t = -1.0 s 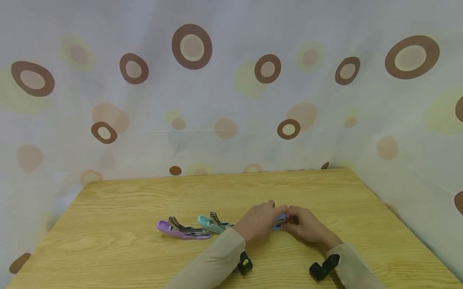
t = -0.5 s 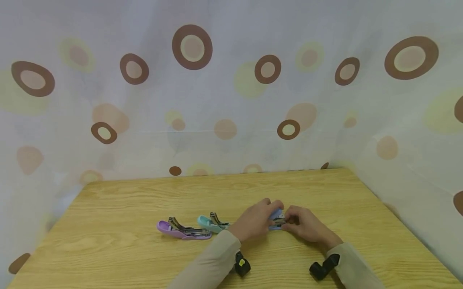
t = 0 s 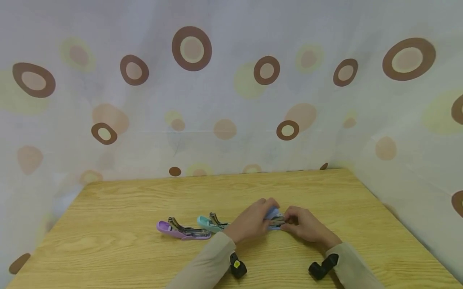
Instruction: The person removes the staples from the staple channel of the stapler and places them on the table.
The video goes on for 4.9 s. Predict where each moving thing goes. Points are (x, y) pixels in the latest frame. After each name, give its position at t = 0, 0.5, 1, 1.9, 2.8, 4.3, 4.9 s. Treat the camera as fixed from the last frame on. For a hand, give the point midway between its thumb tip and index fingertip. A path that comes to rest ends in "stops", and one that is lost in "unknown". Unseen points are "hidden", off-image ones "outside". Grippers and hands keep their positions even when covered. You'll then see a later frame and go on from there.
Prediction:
blue stapler: (274, 221) (272, 221) (270, 222) (265, 223) (262, 224) stops
left hand: (279, 211) (276, 211) (270, 212) (258, 212) (254, 215) stops

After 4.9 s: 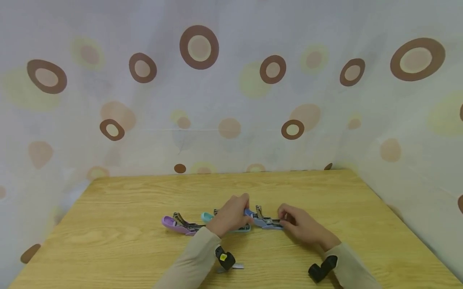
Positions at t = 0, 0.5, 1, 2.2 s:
small strip of staples: (278, 222) (280, 220) (282, 219) (262, 244)
right hand: (283, 217) (285, 216) (283, 212) (265, 241)

